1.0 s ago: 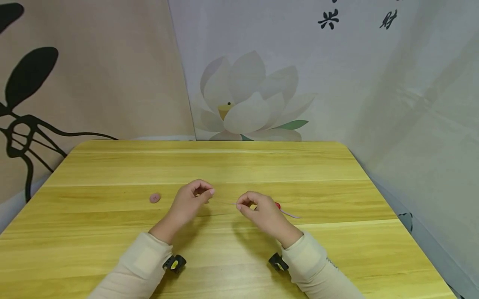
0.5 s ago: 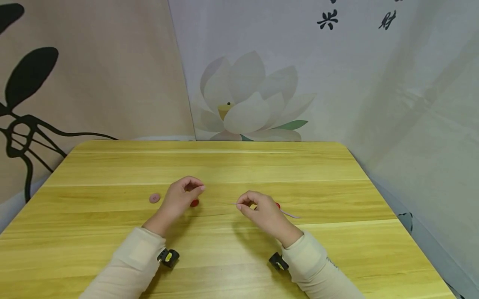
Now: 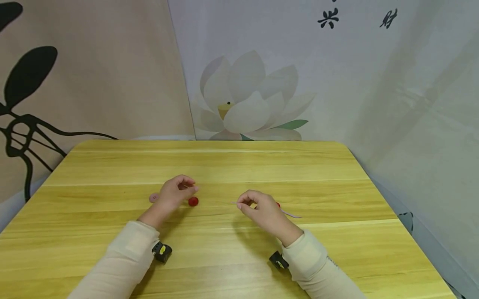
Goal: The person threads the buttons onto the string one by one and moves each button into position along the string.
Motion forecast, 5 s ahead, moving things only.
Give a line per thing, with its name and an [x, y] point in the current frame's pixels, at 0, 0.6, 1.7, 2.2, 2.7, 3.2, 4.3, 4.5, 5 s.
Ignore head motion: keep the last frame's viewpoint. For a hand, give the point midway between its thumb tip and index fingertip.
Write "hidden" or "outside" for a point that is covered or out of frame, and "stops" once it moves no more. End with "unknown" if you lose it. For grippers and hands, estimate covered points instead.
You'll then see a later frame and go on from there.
red button: [193, 201] [193, 201] [194, 201] [193, 201] [195, 199] [197, 192] [206, 184] [210, 185] [217, 189]
left hand: [192, 185] [189, 190] [193, 202] [192, 203] [193, 202] [195, 194] [204, 186] [207, 187] [214, 191]

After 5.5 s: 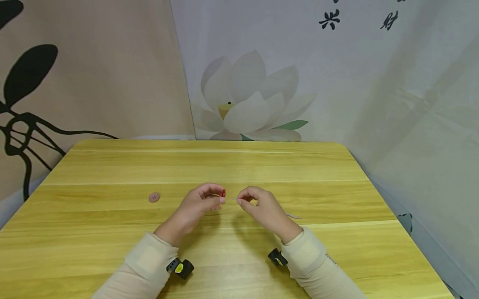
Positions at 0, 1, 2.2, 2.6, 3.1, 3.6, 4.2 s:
red button: [223, 194] [231, 198] [232, 199] stops
left hand: [220, 195] [228, 200] [229, 200] [229, 200] [227, 199] [229, 202] [230, 201]

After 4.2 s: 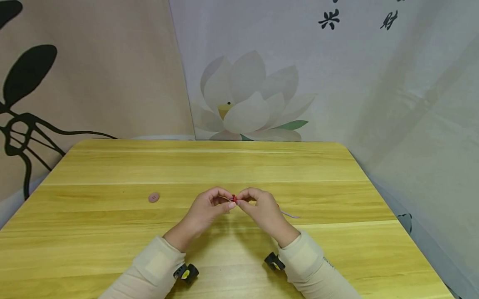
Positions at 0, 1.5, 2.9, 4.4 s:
red button: [234, 199] [233, 199] [237, 203] [245, 205]
thin pale string with threaded buttons: [285, 213] [285, 214] [284, 213] [236, 201]
right hand: [231, 201] [229, 200] [229, 205] [238, 208]

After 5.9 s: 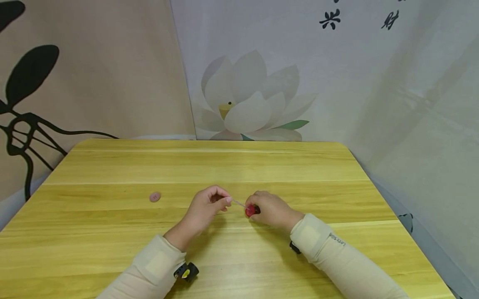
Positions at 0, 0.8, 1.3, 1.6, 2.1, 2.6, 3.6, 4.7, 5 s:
thin pale string with threaded buttons: [239, 203] [238, 205] [239, 206] [239, 206] [239, 206] [233, 202] [232, 201] [282, 212] [283, 213]
left hand: [227, 199] [227, 199] [226, 199] [226, 199] [227, 199] [227, 199] [228, 199] [200, 184] [182, 175]
right hand: [243, 216] [241, 218] [241, 209] [240, 203] [236, 198] [228, 201] stops

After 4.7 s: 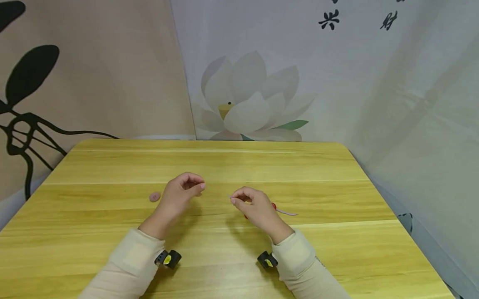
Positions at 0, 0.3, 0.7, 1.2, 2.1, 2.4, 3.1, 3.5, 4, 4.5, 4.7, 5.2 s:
pink button: [155, 197] [155, 197] [155, 197] [155, 197] [155, 197] [155, 197] [156, 196] [155, 197] [155, 197] [158, 195] [163, 193] [178, 184]
left hand: [200, 183] [181, 175] [167, 172] [157, 174] [151, 185] [152, 188] [155, 194] [154, 196] [154, 197] [157, 196] [161, 194] [176, 188]

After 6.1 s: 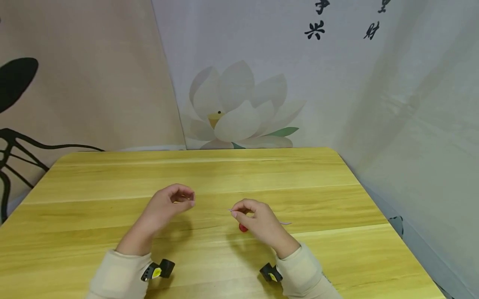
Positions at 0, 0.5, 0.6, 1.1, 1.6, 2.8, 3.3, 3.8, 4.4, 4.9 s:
pink button: [192, 197] [205, 202] [207, 203] [217, 205] [222, 207] [227, 210] [227, 211] [228, 211] [227, 211] [225, 209]
left hand: [190, 198] [203, 203] [205, 204] [214, 205] [219, 208] stops

